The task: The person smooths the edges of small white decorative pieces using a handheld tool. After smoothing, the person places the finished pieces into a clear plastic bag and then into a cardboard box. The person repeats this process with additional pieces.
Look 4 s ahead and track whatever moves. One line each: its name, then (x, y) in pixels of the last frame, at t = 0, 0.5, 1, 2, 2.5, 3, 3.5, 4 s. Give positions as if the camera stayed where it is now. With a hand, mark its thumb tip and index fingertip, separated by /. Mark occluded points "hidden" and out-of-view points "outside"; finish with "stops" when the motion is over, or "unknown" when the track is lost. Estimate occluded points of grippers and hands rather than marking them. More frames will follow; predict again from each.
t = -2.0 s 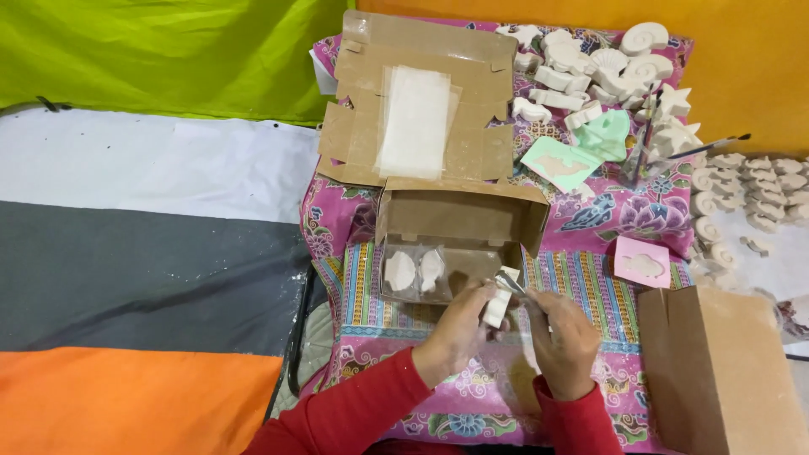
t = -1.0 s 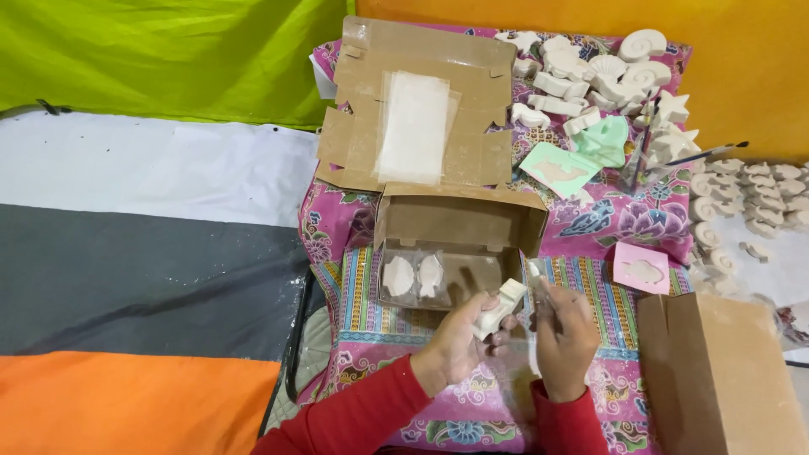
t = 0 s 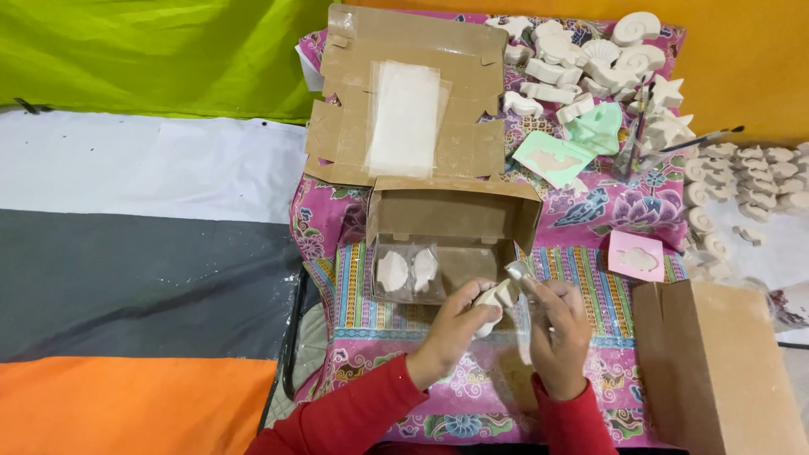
white plaster dolphin figure: (493, 303) (493, 301) (493, 299) (486, 292) (483, 283) stops
small metal scraping tool: (522, 282) (518, 277) (515, 280) (512, 288) (505, 306) (490, 308) (500, 306) (478, 325)
left hand: (499, 309)/(506, 299) (500, 310)/(503, 302) (503, 304)/(486, 304) (477, 278)/(495, 286) (473, 273)/(478, 284) (477, 273)/(486, 287) (474, 277)/(471, 293) (471, 276)/(475, 288)
right hand: (540, 298)/(531, 280) (532, 294)/(527, 276) (530, 298)/(522, 281) (519, 297)/(517, 286) (511, 324)/(505, 309) (500, 332)/(484, 309) (501, 320)/(499, 300) (491, 339)/(478, 320)

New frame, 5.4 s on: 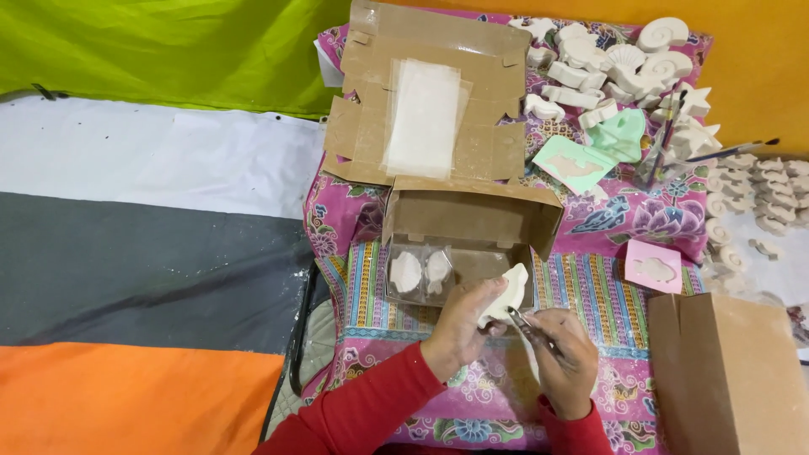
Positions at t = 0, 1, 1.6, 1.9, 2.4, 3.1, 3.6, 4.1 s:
white plaster dolphin figure: (507, 294) (516, 290) (534, 318) (532, 320) (545, 318) (564, 336) (562, 332) (553, 320)
small metal scraping tool: (528, 330) (565, 323) (583, 323) (572, 338) (602, 339) (622, 336) (588, 352) (614, 322)
left hand: (505, 284)/(507, 295) (508, 282)/(510, 277) (536, 309)/(535, 307) (540, 316)/(526, 305) (555, 321)/(535, 304) (572, 352)/(561, 322) (573, 346)/(556, 320) (564, 338)/(542, 312)
right hand: (528, 331)/(531, 316) (568, 332)/(572, 325) (591, 326)/(591, 327) (579, 341)/(580, 341) (605, 347)/(611, 347) (623, 346)/(643, 339) (595, 365)/(596, 356) (616, 336)/(626, 325)

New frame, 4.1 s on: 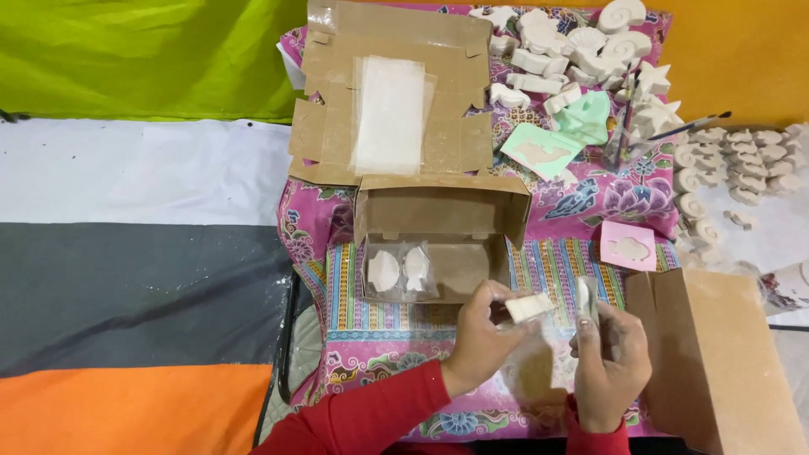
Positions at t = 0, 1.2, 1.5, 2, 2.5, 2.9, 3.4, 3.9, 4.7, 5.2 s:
white plaster dolphin figure: (527, 308) (523, 310) (515, 315) (509, 313) (507, 304) (509, 301) (510, 299) (519, 313) (524, 305) (534, 320)
small metal scraping tool: (587, 306) (565, 314) (558, 318) (550, 315) (555, 305) (567, 300) (548, 308) (552, 317) (544, 321) (549, 324)
left hand: (538, 325)/(516, 301) (533, 325)/(525, 291) (533, 324)/(524, 306) (524, 319)/(516, 304) (512, 319)/(507, 298) (507, 313)/(497, 288) (518, 309)/(519, 279) (534, 326)/(527, 301) (523, 311)/(530, 287) (533, 329)/(540, 291)
right hand: (589, 319)/(598, 307) (570, 330)/(572, 310) (558, 330)/(563, 316) (544, 322)/(552, 315) (548, 310)/(560, 306) (560, 307)/(569, 301) (540, 321)/(548, 314) (550, 325)/(559, 317) (541, 335)/(555, 323) (550, 336)/(557, 315)

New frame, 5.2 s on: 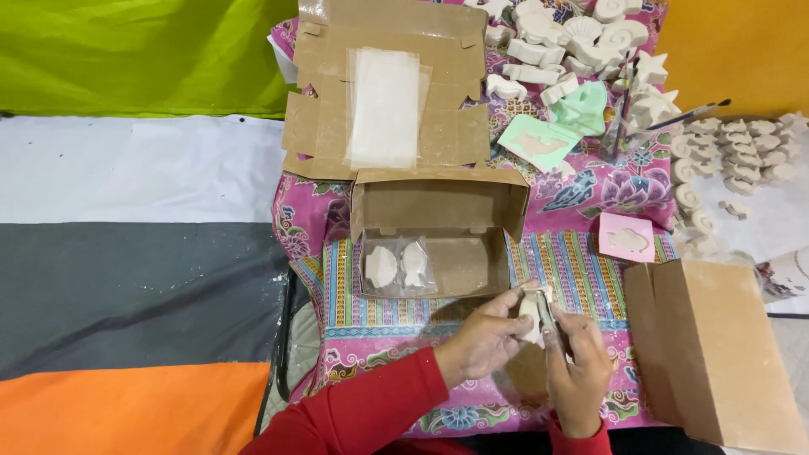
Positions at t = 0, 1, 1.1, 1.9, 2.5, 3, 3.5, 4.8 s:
white plaster dolphin figure: (532, 313) (537, 305) (541, 308) (544, 313) (550, 326) (537, 313) (540, 309) (533, 307)
small metal scraping tool: (547, 317) (546, 314) (561, 302) (582, 300) (580, 298) (581, 302) (593, 327) (567, 295)
left hand: (532, 323)/(537, 285) (531, 323)/(538, 278) (531, 327)/(539, 283) (530, 326)/(545, 283) (535, 337)/(553, 295) (534, 340)/(546, 284) (531, 335)/(543, 284) (525, 309)/(539, 291)
right hand: (548, 330)/(556, 308) (550, 329)/(550, 318) (565, 313)/(573, 297) (577, 315)/(588, 303) (582, 310)/(592, 299) (580, 316)/(592, 296) (594, 343)/(596, 320) (569, 303)/(574, 294)

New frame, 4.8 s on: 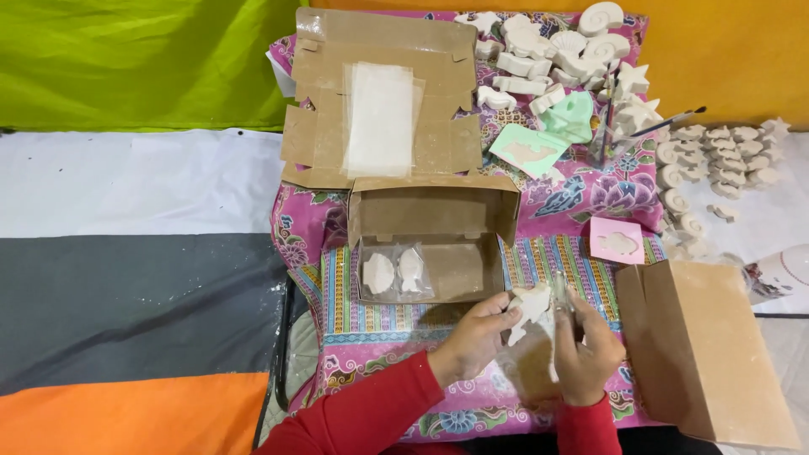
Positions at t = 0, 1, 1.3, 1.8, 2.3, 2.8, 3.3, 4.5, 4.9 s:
white plaster dolphin figure: (528, 310) (522, 312) (508, 295) (515, 304) (521, 310) (523, 316) (515, 308) (525, 322) (527, 311)
small metal scraping tool: (561, 297) (573, 310) (526, 331) (526, 326) (530, 329) (569, 314) (571, 314) (566, 306) (577, 310)
left hand: (521, 311)/(534, 294) (511, 299)/(523, 303) (494, 284)/(520, 287) (508, 293)/(521, 298) (511, 302)/(522, 307) (518, 309)/(524, 312) (507, 301)/(512, 302) (516, 310)/(536, 318) (520, 311)/(527, 303)
right hand: (564, 304)/(569, 296) (574, 318)/(579, 306) (540, 336)/(543, 338) (535, 331)/(537, 337) (534, 328)/(536, 331) (573, 322)/(581, 314) (581, 324)/(582, 314) (570, 311)/(577, 300) (583, 318)/(589, 309)

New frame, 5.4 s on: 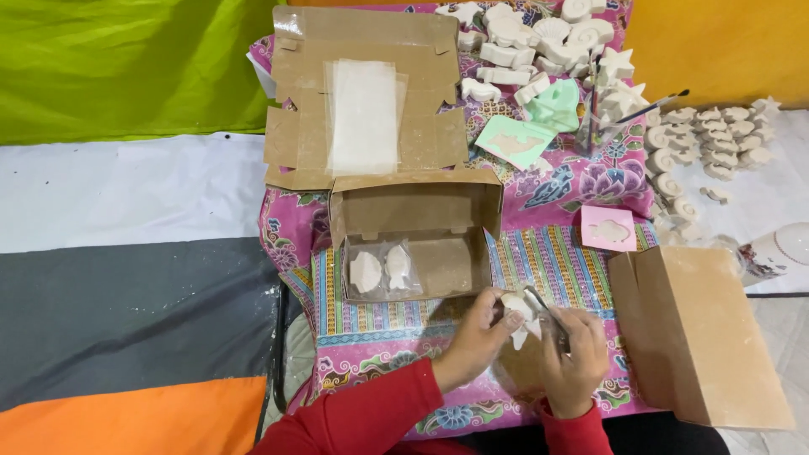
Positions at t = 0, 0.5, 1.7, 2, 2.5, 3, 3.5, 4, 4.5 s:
white plaster dolphin figure: (518, 315) (521, 315) (508, 299) (513, 305) stops
left hand: (522, 316)/(521, 303) (531, 334)/(517, 305) (522, 320)/(502, 294) (527, 322)/(506, 297) (528, 329)/(509, 299) stops
right hand: (543, 317)/(556, 309) (555, 310)/(555, 309) (557, 302)/(564, 302) (534, 309)/(541, 308) (549, 312)/(547, 309) (544, 304)/(542, 304) (544, 304)/(545, 303) (537, 309)/(541, 310) (551, 304)/(548, 308)

